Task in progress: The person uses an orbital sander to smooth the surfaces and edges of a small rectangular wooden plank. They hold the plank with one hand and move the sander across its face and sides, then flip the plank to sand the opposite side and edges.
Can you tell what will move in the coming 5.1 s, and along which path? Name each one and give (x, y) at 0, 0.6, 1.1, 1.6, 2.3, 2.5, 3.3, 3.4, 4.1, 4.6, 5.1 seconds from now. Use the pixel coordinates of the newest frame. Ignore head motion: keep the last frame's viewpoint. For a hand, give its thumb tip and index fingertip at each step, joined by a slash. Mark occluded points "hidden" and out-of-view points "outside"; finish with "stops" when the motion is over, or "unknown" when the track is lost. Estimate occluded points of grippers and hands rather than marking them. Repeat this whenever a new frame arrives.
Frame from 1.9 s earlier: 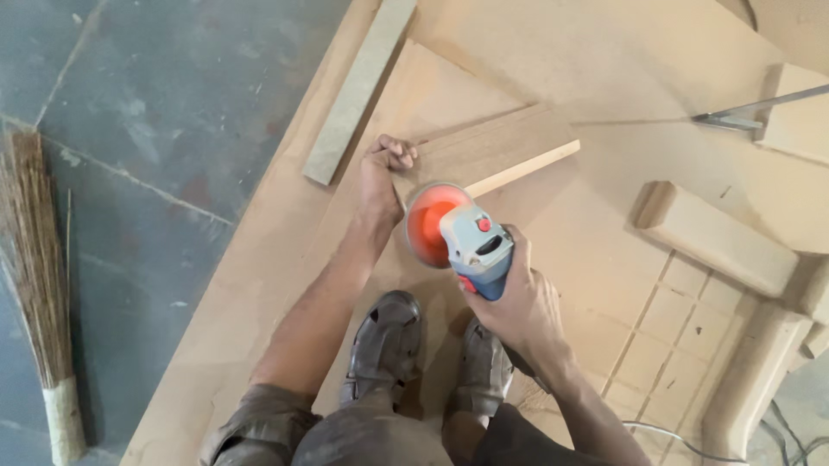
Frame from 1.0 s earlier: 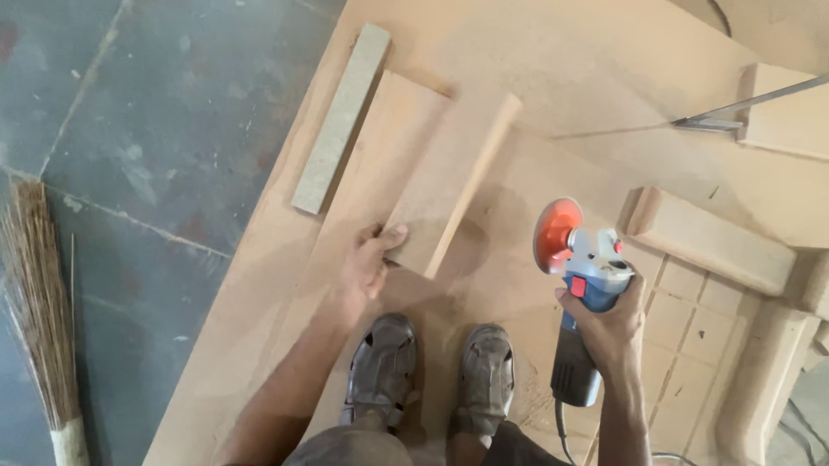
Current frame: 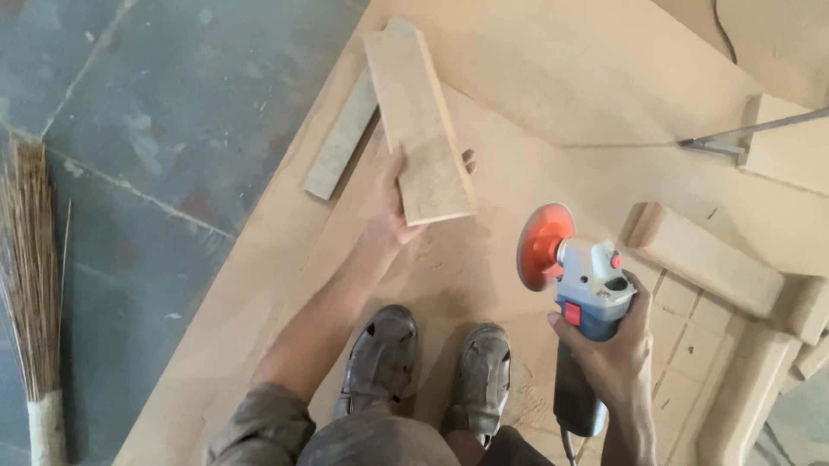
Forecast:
small rectangular wooden plank: (418, 126) (440, 127) (444, 137) (448, 134) (450, 131) (449, 127) (461, 119) (460, 117) (451, 114) stops
blue power sander with orange disc: (591, 308) (526, 279) (579, 290) (527, 289) (565, 285) (542, 279) (576, 266) (566, 261) (569, 256) (548, 262) (558, 258)
left hand: (399, 142)/(455, 147) (457, 164)/(493, 167) (457, 175)/(491, 170) (462, 173)/(499, 169) (466, 167)/(504, 162) (465, 159)/(501, 157) (476, 155)/(511, 150) (477, 150)/(512, 146) (473, 154)/(505, 149) (476, 153)/(508, 146) (469, 158)/(505, 151)
right hand: (556, 315)/(619, 272) (501, 298)/(560, 241) (548, 297)/(614, 262) (502, 306)/(562, 253) (535, 296)/(599, 257) (516, 294)/(578, 248) (545, 280)/(606, 244) (536, 275)/(596, 236) (540, 269)/(602, 230) (524, 278)/(579, 237) (533, 274)/(591, 235)

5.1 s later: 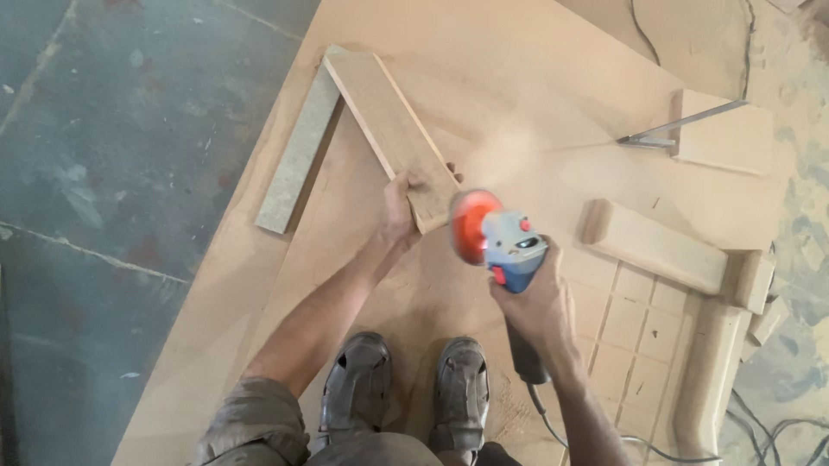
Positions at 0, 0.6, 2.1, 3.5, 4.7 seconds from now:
small rectangular wooden plank: (392, 138) (401, 142) (408, 141) (404, 136) (397, 170)
blue power sander with orange disc: (514, 261) (522, 271) (534, 282) (515, 280) (583, 296)
left hand: (418, 176)/(451, 166) (425, 184)/(458, 172) (427, 190)/(461, 174) (428, 189)/(462, 171) (433, 210)/(455, 229)
right hand: (494, 280)/(541, 235) (498, 289)/(549, 246) (508, 300)/(562, 257) (495, 301)/(541, 254) (554, 305)/(601, 290)

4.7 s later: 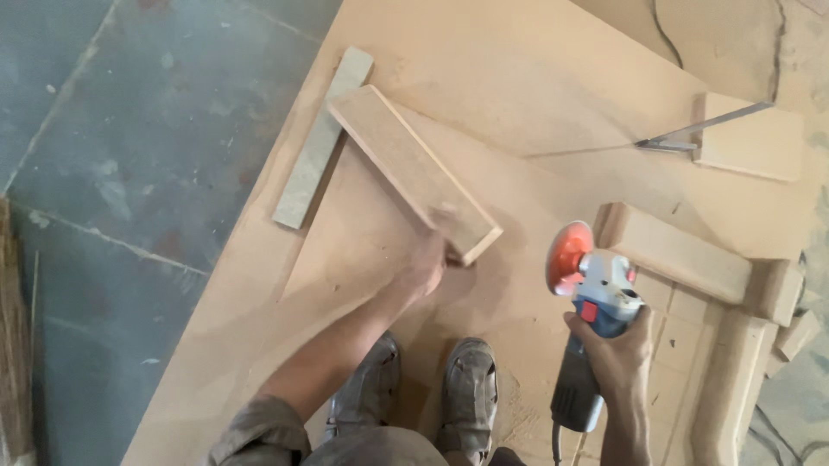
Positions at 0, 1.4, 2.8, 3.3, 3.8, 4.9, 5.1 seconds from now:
small rectangular wooden plank: (414, 175) (454, 233) (460, 208) (448, 194) (440, 188) (437, 195) (432, 197)
blue power sander with orange disc: (600, 308) (562, 299) (588, 280) (575, 295) (556, 295) (541, 219) (567, 205)
left hand: (449, 216)/(471, 235) (397, 235)/(388, 234) (399, 227)/(410, 199) (368, 193)/(380, 206) (330, 150)/(351, 187) (330, 170)/(335, 205) (329, 169)/(334, 204)
right hand: (569, 316)/(619, 303) (536, 310)/(588, 274) (562, 290)/(609, 259) (546, 304)/(588, 269) (528, 309)/(579, 262) (525, 236)/(559, 199) (547, 219)/(585, 192)

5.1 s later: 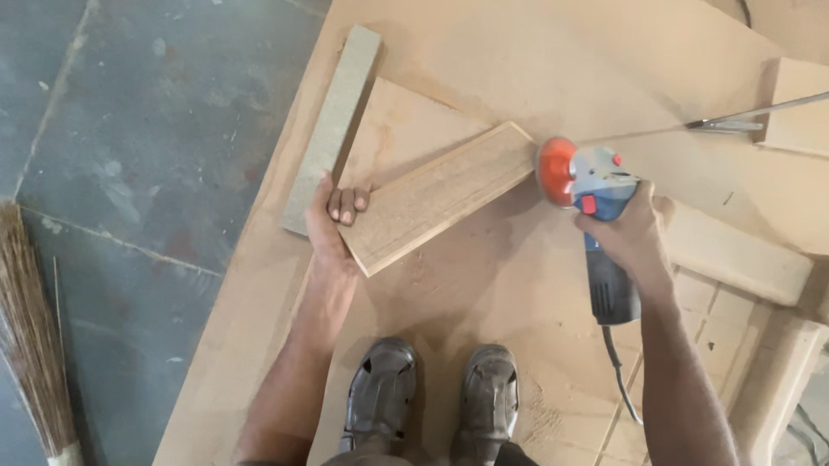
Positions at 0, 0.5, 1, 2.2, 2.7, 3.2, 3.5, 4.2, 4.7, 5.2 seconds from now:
blue power sander with orange disc: (604, 199) (485, 279) (516, 254) (455, 303) (580, 204) (540, 249) (445, 305) (611, 184) (477, 295) (517, 243)
right hand: (578, 216)/(627, 183) (468, 308)/(510, 236) (500, 280)/(538, 219) (448, 335)/(484, 262) (558, 226)/(607, 184) (519, 272)/(554, 221) (447, 331)/(482, 259) (586, 206)/(637, 168) (461, 319)/(499, 250) (505, 268)/(539, 213)

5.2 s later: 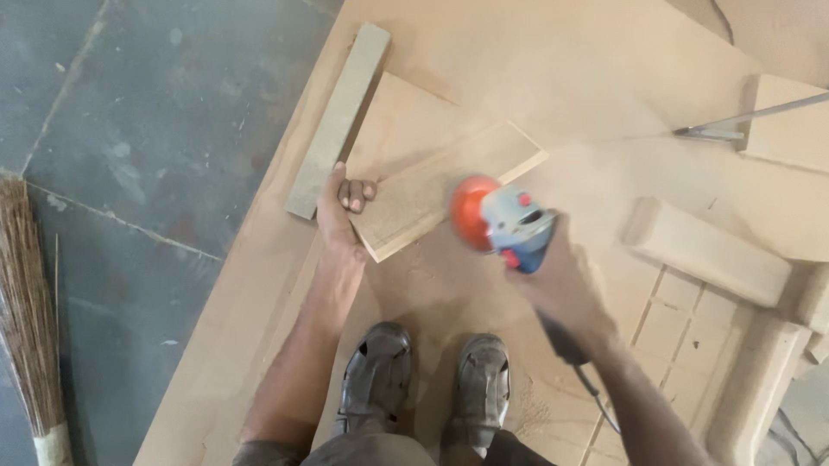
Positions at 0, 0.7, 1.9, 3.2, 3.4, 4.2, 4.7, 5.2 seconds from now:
blue power sander with orange disc: (522, 241) (538, 244) (596, 201) (586, 200) (602, 189) (474, 269) (587, 196) (516, 249)
left hand: (339, 166)/(339, 201) (345, 156)/(343, 194) (349, 152)/(344, 190) (337, 172)/(333, 208) (339, 172)/(335, 209) (337, 170)/(336, 207) stops
right hand: (509, 264)/(543, 215) (517, 262)/(553, 219) (573, 216)/(616, 185) (565, 221)/(609, 183) (578, 206)/(622, 173) (464, 293)/(498, 235) (567, 218)/(616, 181) (494, 274)/(529, 226)

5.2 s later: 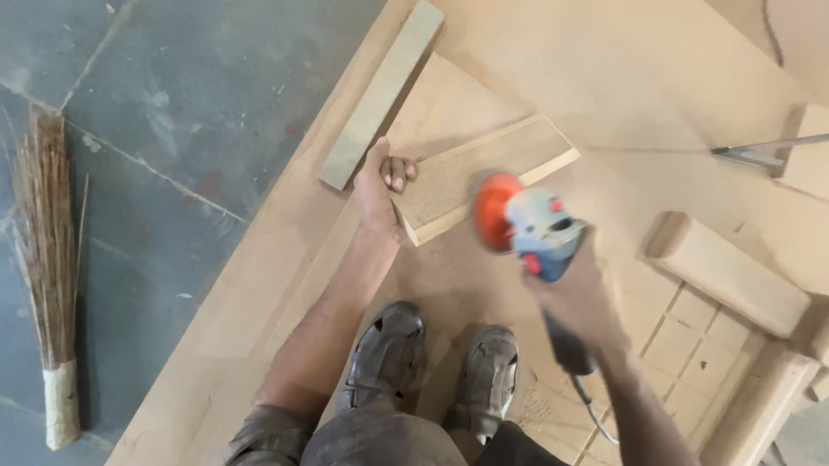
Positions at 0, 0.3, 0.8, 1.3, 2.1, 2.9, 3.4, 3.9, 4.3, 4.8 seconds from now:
small rectangular wooden plank: (483, 175) (485, 175) (487, 179) (486, 179) (479, 186) (481, 178) (484, 177) (481, 178) (485, 144) (521, 156)
blue power sander with orange disc: (548, 245) (491, 281) (595, 219) (651, 234) (603, 292) (486, 281) (579, 224) (653, 199) (643, 280) (669, 361)
left hand: (383, 141)/(378, 179) (381, 144)/(379, 178) (384, 146)/(380, 183) (396, 154)/(389, 196) (379, 157)/(370, 196) (380, 155)/(371, 190) (385, 154)/(373, 186) (381, 154)/(371, 188) (433, 204)/(421, 178) (521, 221)/(517, 225)
right hand: (524, 267)/(563, 224) (480, 308)/(521, 249) (576, 241)/(625, 209) (624, 240)/(672, 204) (569, 299)/(628, 255) (471, 303)/(514, 243) (559, 243)/(607, 202) (625, 205)/(674, 181) (612, 283)/(658, 264) (633, 359)/(686, 345)

